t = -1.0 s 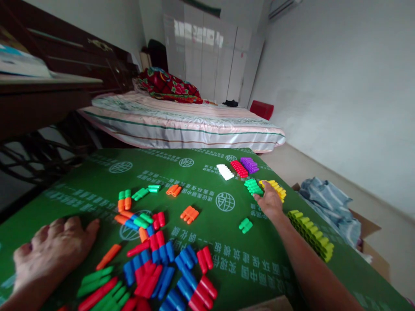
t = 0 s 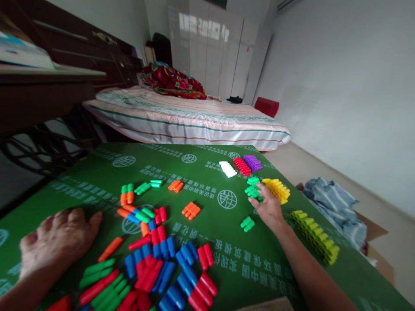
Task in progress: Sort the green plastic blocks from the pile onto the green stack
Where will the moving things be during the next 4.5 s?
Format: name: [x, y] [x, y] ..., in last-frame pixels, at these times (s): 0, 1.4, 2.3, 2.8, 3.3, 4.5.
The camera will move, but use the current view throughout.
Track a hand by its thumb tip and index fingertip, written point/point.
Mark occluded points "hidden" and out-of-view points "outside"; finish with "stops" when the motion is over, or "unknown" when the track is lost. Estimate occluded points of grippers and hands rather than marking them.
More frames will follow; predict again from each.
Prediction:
small green block: [248, 224] [260, 198] [260, 187] hidden hidden hidden
green block cluster: [253, 192] [230, 212] stops
small green block: [145, 214] [145, 214] [145, 214] [145, 214] [140, 222] [242, 234]
left hand: [97, 212]/[83, 219] [101, 212]/[85, 218] [102, 212]/[86, 220] [98, 219]/[83, 220] [97, 223]/[83, 223] [99, 211]/[86, 218]
right hand: [251, 198]/[255, 184] [258, 202]/[262, 189] [258, 189]/[263, 178] [239, 190]/[240, 183] [142, 225]/[138, 222] [246, 241]/[239, 227]

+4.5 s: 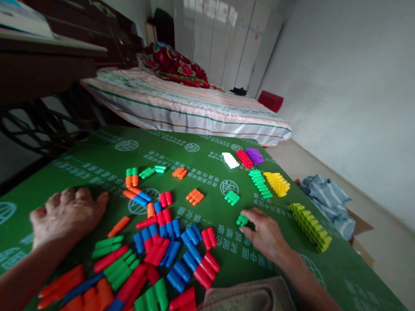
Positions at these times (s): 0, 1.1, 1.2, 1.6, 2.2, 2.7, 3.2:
small green block: [243, 220] [263, 189] [263, 189] hidden hidden hidden hidden
small green block: [160, 168] [160, 168] [160, 168] [160, 168] [160, 168] [160, 181] [163, 187]
left hand: [105, 190]/[90, 196] [106, 190]/[91, 198] [106, 190]/[90, 199] [108, 192]/[90, 197] [102, 201]/[88, 200] stops
right hand: [246, 227]/[239, 214] [262, 187]/[268, 175] [262, 186]/[269, 175] [267, 172]/[269, 169] [179, 180]/[177, 175] [166, 182]/[154, 180] [156, 192]/[164, 187]

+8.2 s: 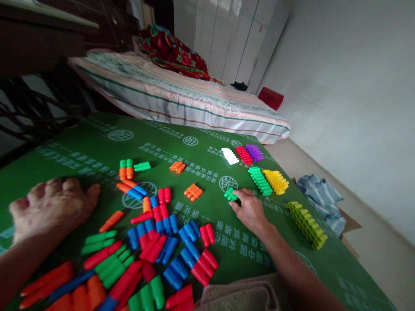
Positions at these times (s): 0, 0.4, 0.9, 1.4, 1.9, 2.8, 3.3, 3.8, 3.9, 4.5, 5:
small green block: [142, 166] [142, 166] [142, 166] [142, 166] [142, 166] [160, 185] [250, 173] [259, 173] stops
left hand: [100, 183]/[78, 187] [97, 182]/[78, 188] [99, 186]/[78, 188] [95, 192]/[79, 191] [95, 195]/[79, 194] [96, 194]/[80, 192] [97, 187]/[78, 189] stops
right hand: [233, 202]/[231, 196] [233, 202]/[230, 196] [234, 203]/[231, 197] [234, 205]/[233, 198] [158, 185]/[157, 177] [159, 189]/[156, 187] [247, 176]/[248, 170] [257, 176]/[260, 167] stops

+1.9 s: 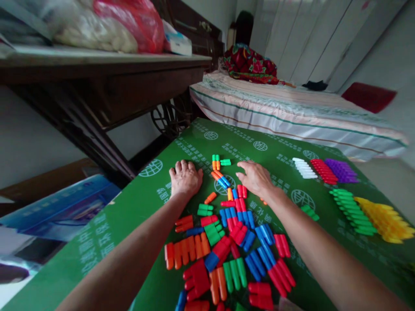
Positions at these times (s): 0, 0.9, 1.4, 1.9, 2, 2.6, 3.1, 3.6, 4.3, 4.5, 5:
small green block: [226, 162] [237, 174] [336, 188] [347, 191] [346, 191] [346, 189] [345, 189] [345, 189] hidden hidden hidden
right hand: [239, 174]/[237, 167] [237, 177]/[234, 175] [330, 190]/[331, 183] [344, 194]/[350, 184] [344, 194]/[350, 184] [343, 192]/[349, 182] [342, 191]/[348, 181] [343, 190]/[351, 183] [350, 181]/[351, 179] [315, 175]/[314, 174] [224, 160]/[212, 154]

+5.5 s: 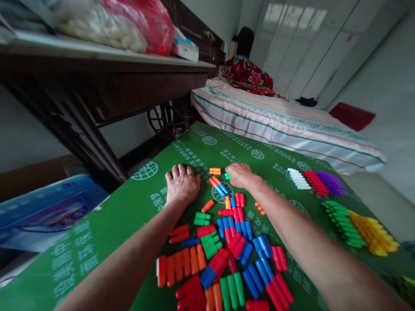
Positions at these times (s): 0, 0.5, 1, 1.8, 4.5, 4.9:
small green block: [228, 176] [283, 210] [303, 250] [347, 216] hidden hidden
left hand: [198, 175]/[190, 171] [202, 171]/[191, 168] [203, 169]/[191, 168] [203, 168]/[190, 167] [203, 169]/[191, 168] [203, 173]/[191, 169]
right hand: [235, 179]/[230, 180] [289, 217]/[280, 211] [319, 259]/[297, 244] [347, 220]/[356, 208] [358, 209]/[359, 204] [301, 228]/[294, 220]

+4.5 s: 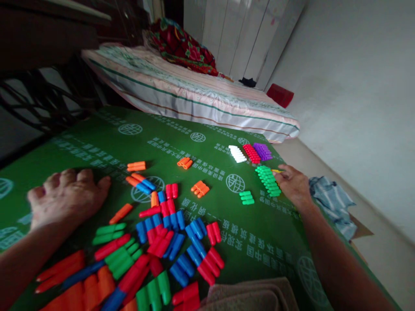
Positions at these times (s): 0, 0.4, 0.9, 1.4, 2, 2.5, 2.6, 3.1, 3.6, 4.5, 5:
small green block: [109, 233] [109, 233] hidden hidden [131, 218] [206, 210] [209, 213] stops
left hand: [107, 176]/[92, 178] [108, 182]/[92, 180] [107, 185]/[93, 182] [106, 179]/[90, 179] stops
right hand: [274, 173]/[276, 168] [229, 207]/[226, 201] [117, 249]/[106, 261] [109, 239]/[109, 246] [133, 224]/[118, 224] [205, 211]/[200, 209] [209, 215]/[203, 212] [215, 211]/[210, 211] stops

